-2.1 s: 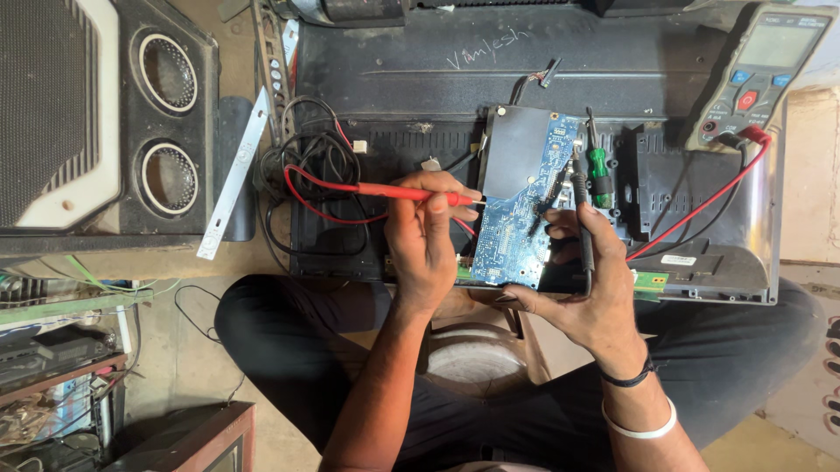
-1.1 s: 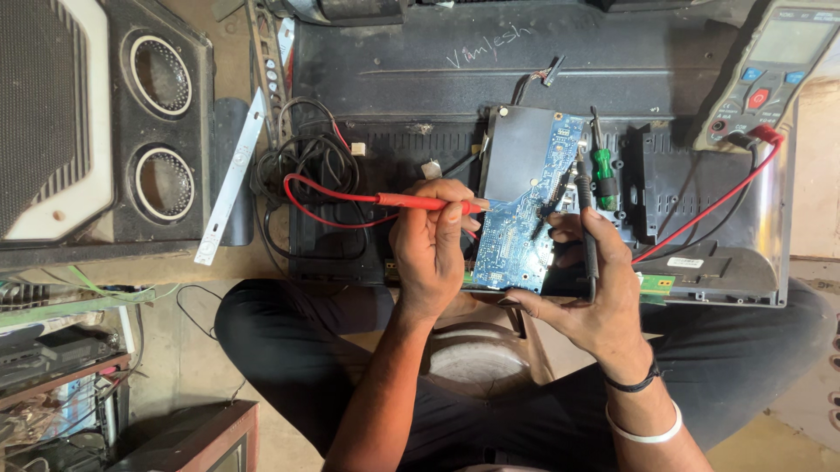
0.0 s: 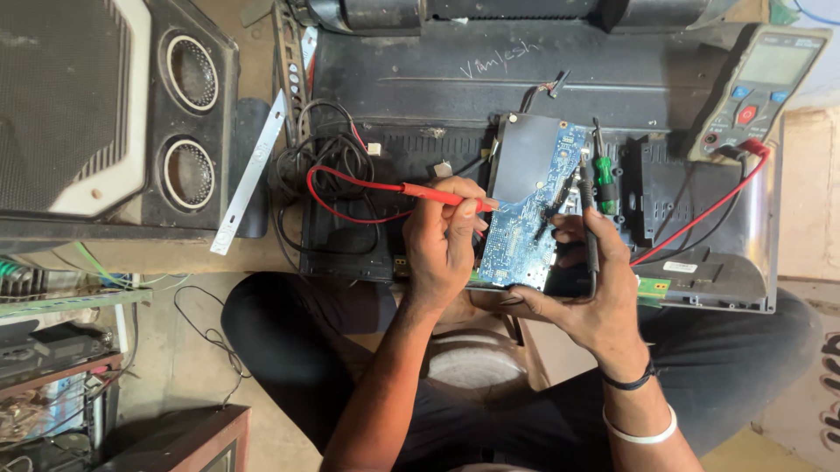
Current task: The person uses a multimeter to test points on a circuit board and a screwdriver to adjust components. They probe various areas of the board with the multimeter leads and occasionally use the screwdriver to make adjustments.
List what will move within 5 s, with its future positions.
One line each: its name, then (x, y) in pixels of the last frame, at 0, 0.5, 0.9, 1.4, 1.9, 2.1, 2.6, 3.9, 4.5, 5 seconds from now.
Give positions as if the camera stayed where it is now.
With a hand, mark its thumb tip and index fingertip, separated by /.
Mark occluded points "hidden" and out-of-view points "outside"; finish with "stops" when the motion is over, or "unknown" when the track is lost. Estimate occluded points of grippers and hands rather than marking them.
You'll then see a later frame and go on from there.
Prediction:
red multimeter probe: (446, 198) (447, 194) (449, 198) (452, 199) (454, 205) (449, 202) (468, 214) (535, 254) (485, 194) (427, 181)
black multimeter probe: (588, 212) (591, 215) (594, 220) (598, 234) (606, 243) (600, 228) (594, 227) (617, 220) stops
blue circuit board: (533, 202) (534, 201) (533, 205) (538, 213) (542, 218) (537, 207) (532, 203) (547, 193) (531, 179) (513, 159)
green-handled screwdriver: (602, 170) (602, 170) (602, 170) (602, 170) (602, 170) (602, 170) (602, 170) (602, 170) (602, 170) (642, 217)
left hand: (471, 201)/(475, 190) (469, 204)/(475, 195) (472, 203)/(478, 194) (470, 206)/(478, 198) (475, 211)/(480, 203) (473, 205)/(479, 195) (497, 213)/(494, 201) (540, 263)/(537, 219) (484, 206)/(483, 171) (420, 187)/(452, 162)
right hand: (516, 294)/(592, 210) (516, 293)/(594, 210) (515, 295)/(596, 211) (516, 297)/(598, 213) (518, 302)/(605, 223) (514, 298)/(600, 213) (511, 294)/(592, 215) (623, 246)/(662, 216) (609, 221)/(628, 193) (710, 221)/(708, 207)

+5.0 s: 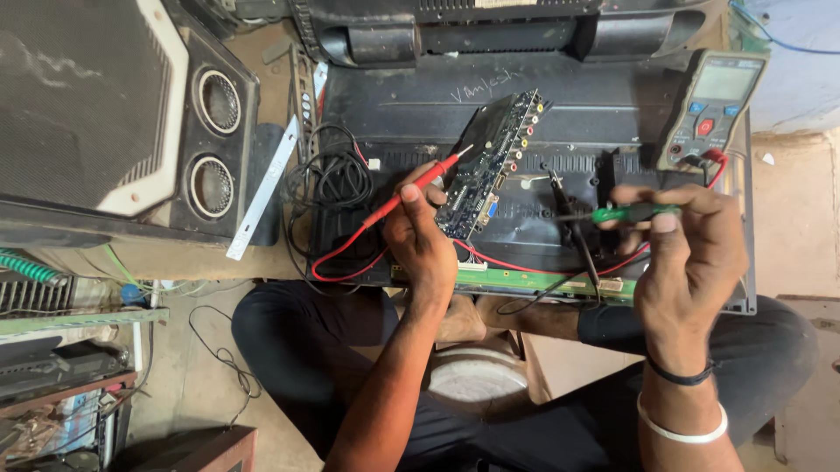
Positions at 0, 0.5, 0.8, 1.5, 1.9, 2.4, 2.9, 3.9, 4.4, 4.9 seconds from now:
red multimeter probe: (415, 185) (428, 189) (420, 197) (424, 200) (438, 200) (533, 182) (521, 181) (506, 208) (457, 150) (461, 165)
blue circuit board: (491, 164) (493, 166) (540, 134) (515, 207) (530, 197) (551, 185) (545, 183) (516, 194) stops
green-handled screwdriver: (612, 214) (511, 231) (561, 218) (614, 245) (706, 295) (604, 288) (618, 284) (595, 169) (588, 177) (570, 200)
left hand: (407, 188)/(438, 169) (422, 191)/(442, 168) (414, 204)/(428, 164) (410, 220)/(400, 163) (445, 197)/(449, 160) (547, 187)/(557, 179) (537, 187)/(541, 165) (522, 225)/(497, 154) (445, 163)/(463, 158) (463, 177)/(465, 162)
right hand: (664, 210)/(661, 197) (472, 234)/(481, 229) (520, 211)/(550, 205) (580, 253)/(576, 209) (757, 281)/(695, 257) (583, 286)/(569, 291) (622, 296)/(600, 280) (594, 171)/(624, 151) (573, 180)/(623, 151) (544, 203)/(595, 185)

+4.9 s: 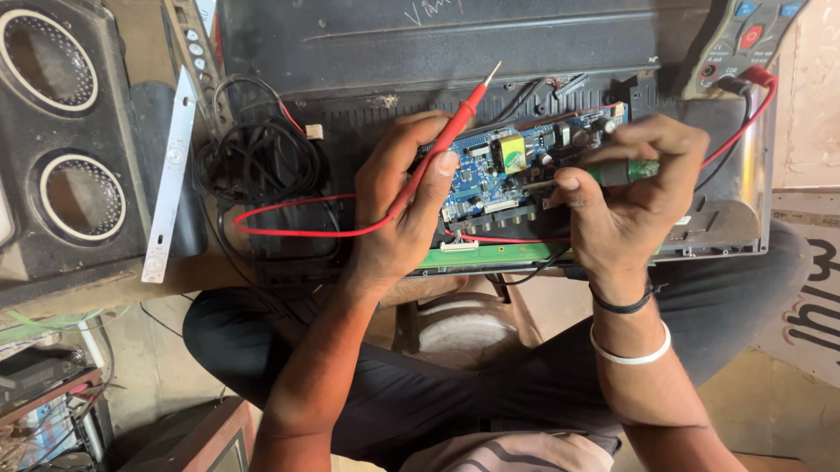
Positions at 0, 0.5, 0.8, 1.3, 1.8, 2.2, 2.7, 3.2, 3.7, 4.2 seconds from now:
red multimeter probe: (446, 135) (452, 143) (454, 157) (423, 167) (413, 135) (396, 133) hidden hidden hidden hidden
blue circuit board: (518, 168) (521, 168) (521, 173) (474, 199) (461, 174) (461, 158) (435, 97) (436, 94) (435, 113) (431, 115)
green-handled screwdriver: (597, 174) (567, 171) (581, 172) (553, 183) (539, 182) (555, 189) (542, 119) (533, 136) (524, 151) (536, 155)
left hand: (451, 155)/(450, 128) (462, 162)/(458, 135) (464, 167)/(464, 145) (410, 195)/(408, 162) (468, 185)/(474, 160) (446, 187)/(452, 169) (440, 169)/(445, 157) (425, 167)/(430, 156) (407, 167)/(414, 156) (399, 164)/(407, 153)
right hand: (560, 178)/(625, 144) (563, 180)/(596, 158) (573, 181)/(609, 164) (535, 183)/(561, 172) (515, 192)/(536, 180) (525, 189)/(551, 164) (527, 180)/(526, 157) (534, 189)/(523, 164) (530, 208)/(525, 188) (534, 211)/(533, 195)

